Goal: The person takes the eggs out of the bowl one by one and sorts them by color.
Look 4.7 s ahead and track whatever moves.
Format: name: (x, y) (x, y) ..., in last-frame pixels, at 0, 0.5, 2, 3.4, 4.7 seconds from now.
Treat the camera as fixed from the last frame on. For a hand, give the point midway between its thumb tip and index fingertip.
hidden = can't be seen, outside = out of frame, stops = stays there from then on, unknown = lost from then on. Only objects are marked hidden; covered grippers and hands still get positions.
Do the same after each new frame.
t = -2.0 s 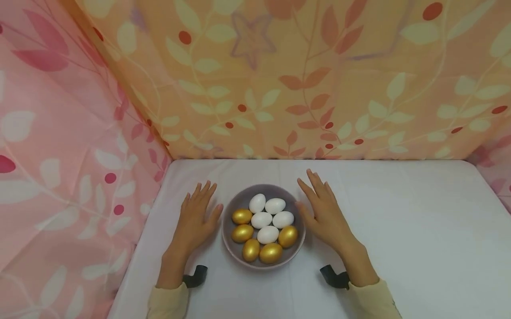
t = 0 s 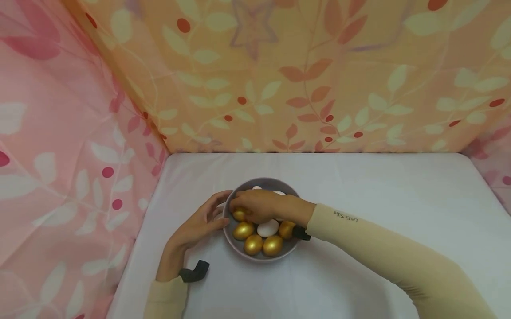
golden egg: (240, 213) (239, 212) (313, 185) (319, 193) (318, 192)
right hand: (235, 216) (236, 217) (312, 183) (318, 192) (262, 197)

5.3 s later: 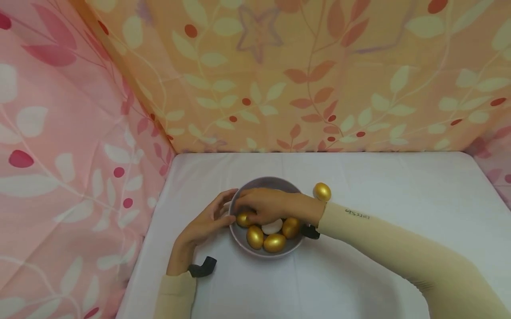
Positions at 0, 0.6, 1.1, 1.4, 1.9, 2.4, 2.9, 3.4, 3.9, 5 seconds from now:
golden egg: (245, 219) (245, 219) (249, 214) (264, 203) (279, 195) (303, 189) (318, 188) (333, 184) (339, 185) (339, 191)
right hand: (240, 217) (241, 223) (247, 219) (259, 207) (277, 198) (301, 191) (319, 188) (332, 183) (338, 183) (338, 189)

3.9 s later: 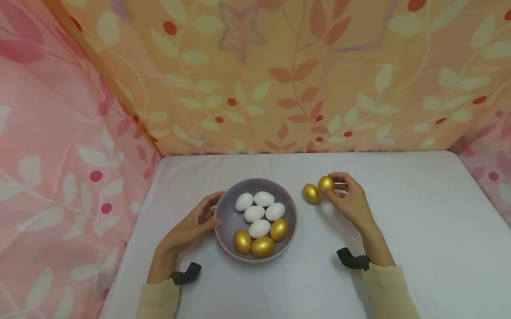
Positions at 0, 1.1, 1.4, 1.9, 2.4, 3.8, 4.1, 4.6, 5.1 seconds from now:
right hand: (326, 183) (327, 189) (325, 189) (326, 187) (331, 183) (267, 188) (254, 201) (237, 232) (238, 242)

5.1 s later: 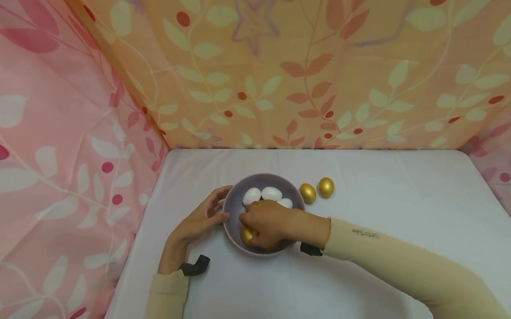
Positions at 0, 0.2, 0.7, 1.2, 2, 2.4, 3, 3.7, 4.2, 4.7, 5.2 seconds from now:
golden egg: (248, 235) (247, 234) (245, 233) (244, 231) (257, 212) (284, 193) (312, 183) (336, 175) (344, 180) (342, 185) (339, 186)
right hand: (246, 236) (244, 236) (241, 235) (241, 235) (253, 216) (281, 196) (312, 185) (335, 175) (343, 179) (341, 184) (336, 185)

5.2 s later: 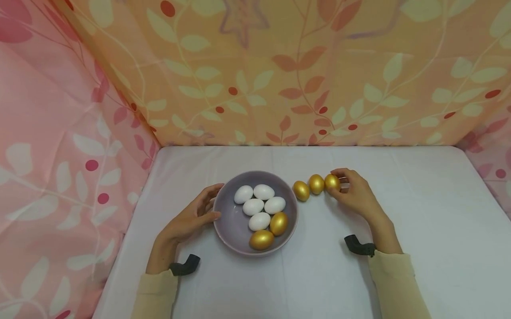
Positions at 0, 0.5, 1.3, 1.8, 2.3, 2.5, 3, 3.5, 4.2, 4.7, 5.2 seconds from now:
right hand: (330, 183) (329, 183) (331, 179) (333, 179) (328, 175) (319, 175) (285, 185) (254, 217) (251, 243) (252, 246) (258, 245)

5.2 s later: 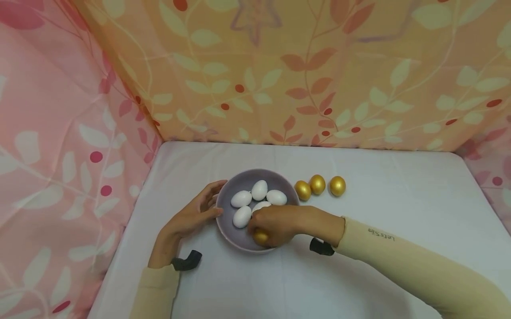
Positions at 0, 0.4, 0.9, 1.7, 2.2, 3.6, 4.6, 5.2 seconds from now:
golden egg: (262, 237) (264, 231) (269, 219) (302, 188) (328, 177) (351, 181) stops
right hand: (259, 242) (262, 235) (266, 222) (303, 190) (329, 179) (351, 180) (348, 184) (351, 181)

